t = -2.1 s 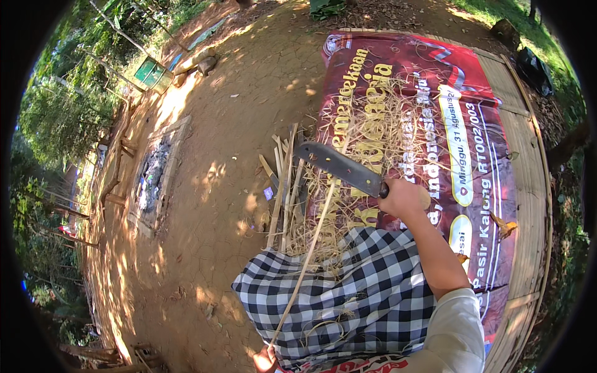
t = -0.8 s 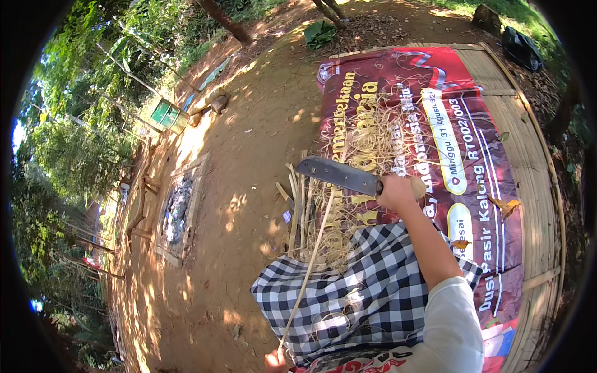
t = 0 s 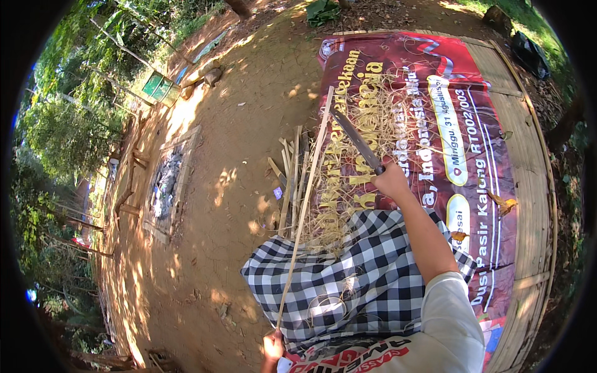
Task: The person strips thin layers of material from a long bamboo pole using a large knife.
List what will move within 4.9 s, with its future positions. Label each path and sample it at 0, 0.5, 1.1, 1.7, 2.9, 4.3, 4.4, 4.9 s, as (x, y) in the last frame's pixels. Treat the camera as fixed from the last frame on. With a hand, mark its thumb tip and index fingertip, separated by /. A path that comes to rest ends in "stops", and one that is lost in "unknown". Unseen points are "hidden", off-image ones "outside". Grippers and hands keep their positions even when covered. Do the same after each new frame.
large knife with wooden handle: (364, 149) (387, 145) (370, 152) (361, 153) (312, 198) (308, 201) (298, 222) (320, 180)
long thin bamboo strip: (304, 207) (312, 198) (313, 203) (317, 206) (327, 220) (305, 210) (304, 200) (310, 212)
right hand: (377, 178)/(384, 176) (379, 168)/(382, 170) (369, 180)/(371, 179) (344, 186)/(350, 184) (349, 208)/(350, 200) (344, 216)/(347, 207) (337, 228)/(338, 218) (354, 192)/(356, 184)

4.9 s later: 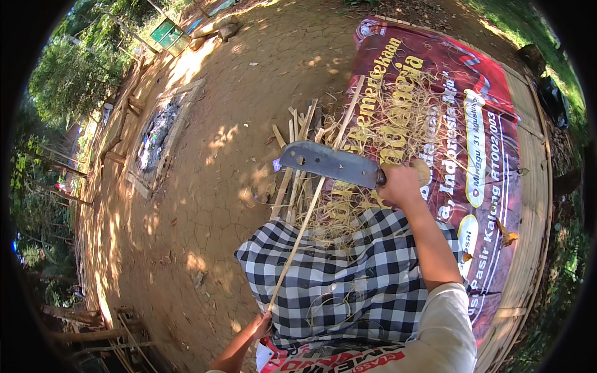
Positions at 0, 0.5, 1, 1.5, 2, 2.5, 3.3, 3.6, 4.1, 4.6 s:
large knife with wooden handle: (345, 167) (311, 248) (336, 190) (360, 160) (370, 149) (390, 142) (391, 140) (362, 157) (405, 136) (399, 137)
long thin bamboo strip: (316, 195) (308, 200) (315, 208) (329, 201) (316, 205) (330, 205) (315, 204) (303, 195) hidden hidden
left hand: (268, 313)/(271, 324) (265, 322)/(269, 333) (266, 317)/(266, 323) (263, 310)/(262, 320) (257, 312)/(260, 315) (260, 309)/(261, 314) (255, 311)/(254, 319) (254, 313)/(251, 325) unknown
right hand: (379, 189)/(383, 181) (352, 244)/(348, 232) (366, 218)/(371, 207) (382, 193)/(388, 185) (395, 178)/(399, 173) (409, 175)/(413, 169) (404, 173)/(407, 167) (397, 177)/(400, 169) (411, 169)/(415, 165) (397, 173)/(402, 172)

